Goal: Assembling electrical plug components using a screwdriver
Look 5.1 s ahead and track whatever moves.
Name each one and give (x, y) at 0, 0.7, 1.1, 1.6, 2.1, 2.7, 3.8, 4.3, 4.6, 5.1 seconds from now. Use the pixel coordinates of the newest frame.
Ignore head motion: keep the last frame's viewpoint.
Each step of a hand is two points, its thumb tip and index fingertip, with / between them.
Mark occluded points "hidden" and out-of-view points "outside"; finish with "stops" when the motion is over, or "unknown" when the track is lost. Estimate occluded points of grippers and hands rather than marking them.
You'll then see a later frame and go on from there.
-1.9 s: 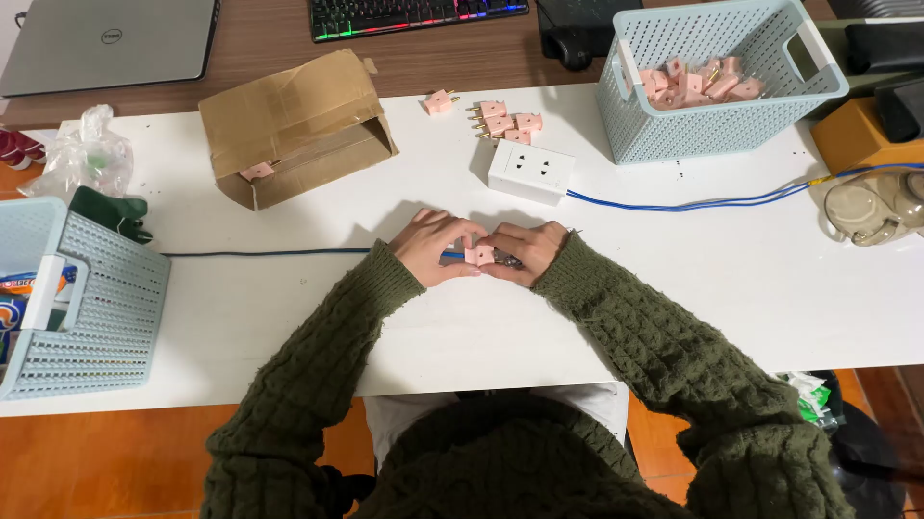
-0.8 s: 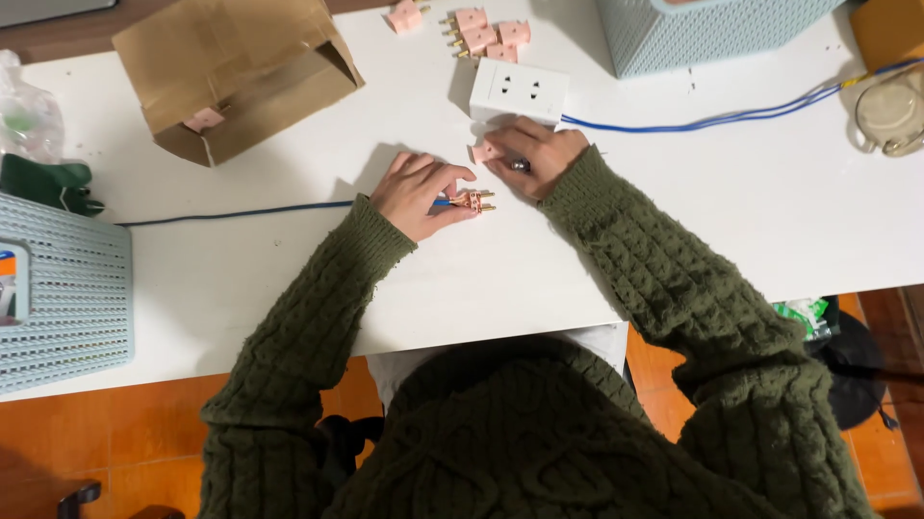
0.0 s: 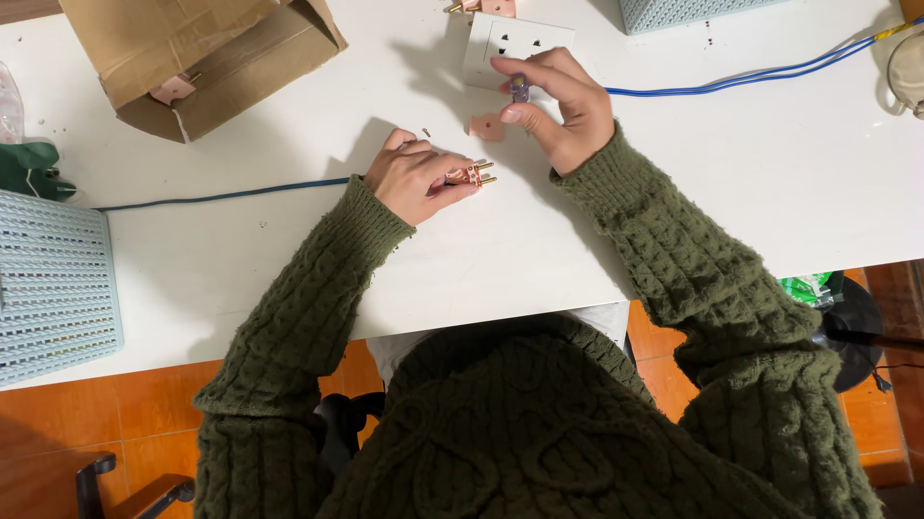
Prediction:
clear-handled screwdriver: (518, 91) (490, 134) (487, 139) (483, 145) (483, 147) (483, 145) (496, 130) (483, 138) (480, 131) (473, 134)
left hand: (476, 186)/(467, 170) (479, 181)/(462, 174) (480, 180)/(461, 175) (477, 180)/(463, 166) (477, 179)/(464, 164) (475, 179)/(464, 165) (457, 179)/(447, 168) (465, 180)/(455, 186) stops
right hand: (502, 109)/(499, 63) (500, 131)/(476, 108) (499, 134)/(472, 110) (494, 139)/(471, 123) (472, 159)/(458, 124) (482, 153)/(467, 120) (498, 129)/(493, 95) (478, 142)/(470, 111) (480, 127)/(473, 86) (460, 148)/(457, 104)

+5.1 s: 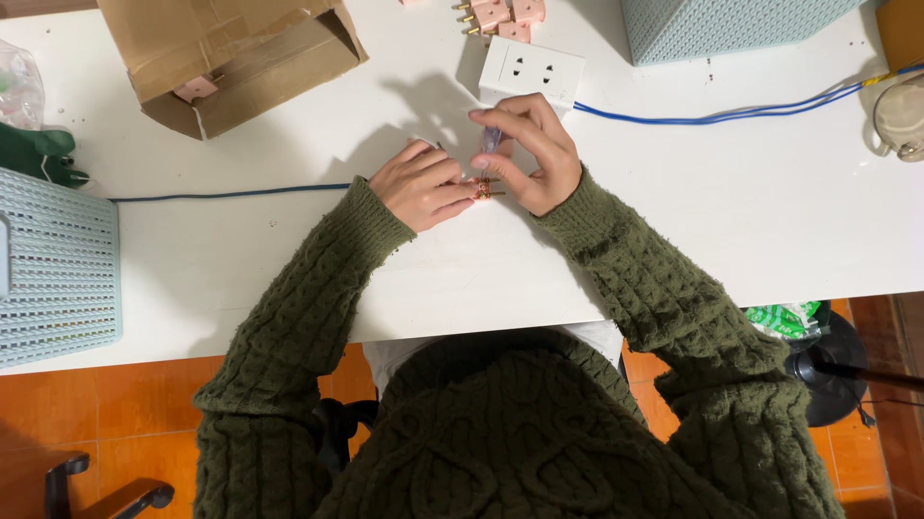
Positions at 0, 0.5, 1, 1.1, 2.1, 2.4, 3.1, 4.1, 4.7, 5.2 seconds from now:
clear-handled screwdriver: (489, 146) (490, 152) (495, 151) (494, 152) (496, 151) (500, 153) (492, 162) stops
right hand: (476, 158)/(476, 116) (480, 158)/(477, 130) (500, 150)/(484, 120) (493, 155)/(479, 126) (487, 157)/(480, 122) (492, 156)/(489, 119) (481, 167)/(474, 134) (494, 163)/(477, 128) (492, 166)/(476, 145) (498, 161)/(476, 134)

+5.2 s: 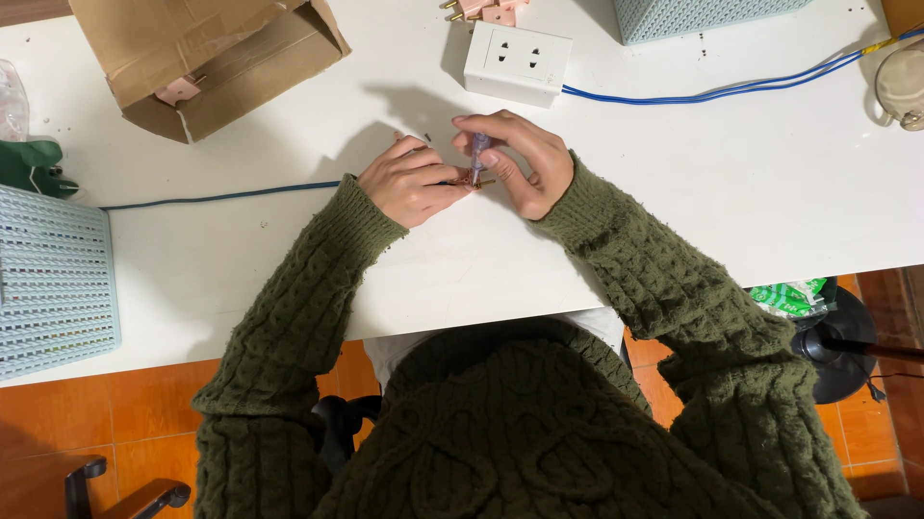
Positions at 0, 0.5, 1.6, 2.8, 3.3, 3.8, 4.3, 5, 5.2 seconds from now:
clear-handled screwdriver: (478, 153) (477, 159) (478, 164) (479, 163) (480, 154) (503, 125) (502, 175) (501, 180) (499, 184)
dark blue cable: (283, 187) (280, 188) (279, 189) (279, 190) (281, 189) (278, 188) (264, 195) stops
right hand: (483, 152)/(459, 125) (474, 163)/(458, 140) (480, 159)/(456, 144) (477, 161)/(457, 143) (485, 152)/(462, 129) (516, 128)/(483, 110) (471, 192)/(475, 179) stops

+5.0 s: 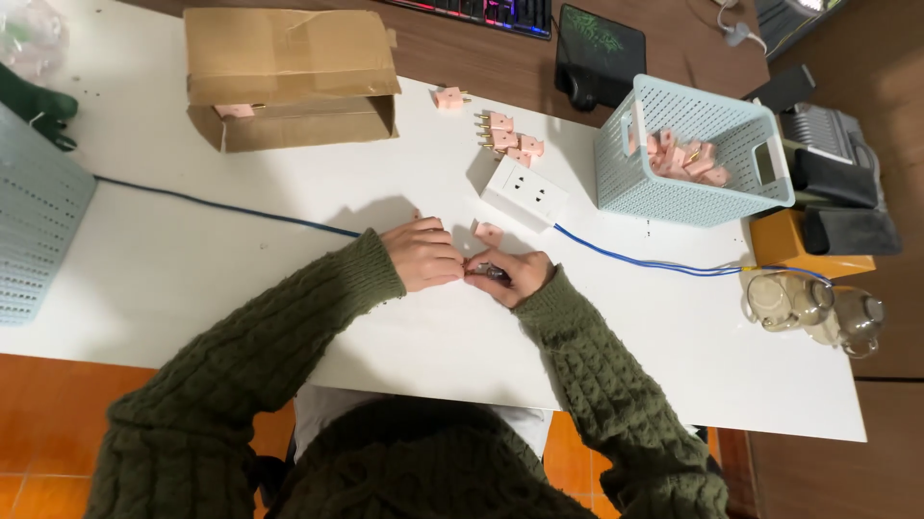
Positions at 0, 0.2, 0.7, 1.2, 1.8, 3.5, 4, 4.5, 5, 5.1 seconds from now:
clear-handled screwdriver: (494, 272) (489, 275) (551, 258) (758, 364) (786, 411) hidden (515, 274) (503, 285) stops
dark blue cable: (274, 216) (281, 218) (300, 218) (317, 219) (336, 225) (319, 223) (285, 220) (274, 219) (281, 223) (282, 222)
brass plug pin: hidden hidden (493, 271) (503, 267) (515, 271) (509, 272) (482, 273) stops
right hand: (467, 279)/(467, 266) (468, 277)/(468, 269) (518, 246)/(506, 237) (764, 430)/(782, 442) (683, 350)/(697, 336) (569, 228)/(536, 230) (479, 257)/(483, 252) (461, 282)/(469, 269) (463, 285)/(471, 259) (463, 285)/(470, 259)

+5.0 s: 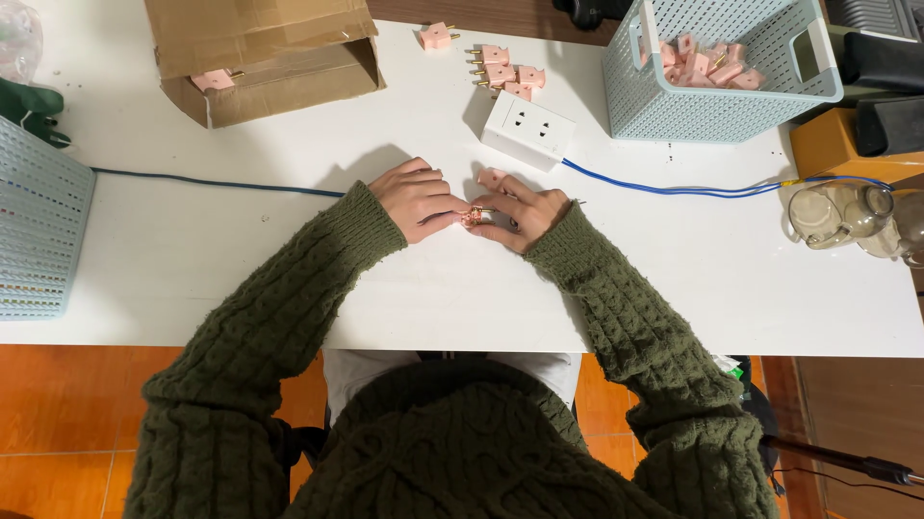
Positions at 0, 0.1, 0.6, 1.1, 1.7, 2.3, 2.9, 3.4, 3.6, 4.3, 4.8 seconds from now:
clear-handled screwdriver: (514, 225) (513, 225) (514, 222) (525, 212) (521, 214) (530, 208) (528, 212) (516, 216) stops
brass plug pin: (482, 222) (483, 221) (484, 221) (485, 220) (483, 219) (494, 238) stops
left hand: (461, 216)/(458, 213) (462, 217)/(460, 213) (461, 214)/(460, 212) (462, 216)/(462, 209) (465, 220)/(464, 205) (465, 213)/(463, 202) (467, 215)/(462, 198) (468, 215)/(468, 181) stops
right hand: (470, 233)/(477, 206) (470, 233)/(475, 205) (469, 229)/(477, 204) (488, 208)/(492, 201) (485, 211)/(488, 204) (494, 207)/(500, 199) (486, 213)/(490, 203) (470, 216)/(476, 209) (474, 213)/(482, 207) (474, 210)/(476, 195) (474, 212)/(476, 203)

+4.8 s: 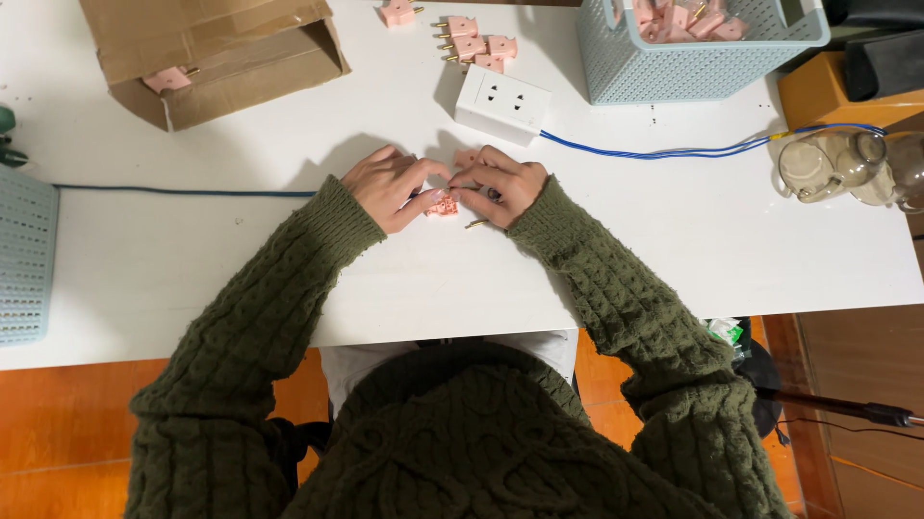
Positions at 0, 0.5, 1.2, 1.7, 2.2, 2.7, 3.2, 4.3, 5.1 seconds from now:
clear-handled screwdriver: (492, 193) (494, 192) (504, 183) (511, 175) (520, 170) (514, 183) (535, 175) hidden hidden
brass plug pin: hidden hidden (467, 190) (474, 191) (474, 191) (470, 186) (473, 183) (459, 171) (463, 178)
left hand: (439, 193)/(444, 170) (439, 195)/(436, 186) (392, 176)/(376, 183) (469, 182)/(468, 165) (452, 166)/(458, 161) (436, 160)/(438, 156) (438, 169)/(435, 172) (442, 179)/(440, 178) (451, 186)/(451, 171)
right hand: (451, 197)/(452, 187) (452, 191)/(458, 183) (467, 185)/(472, 179) (464, 170)/(469, 167) (471, 161)/(475, 158) (476, 180)/(477, 174) (469, 180)/(475, 177) (464, 169)/(472, 167) (468, 179)/(466, 174)

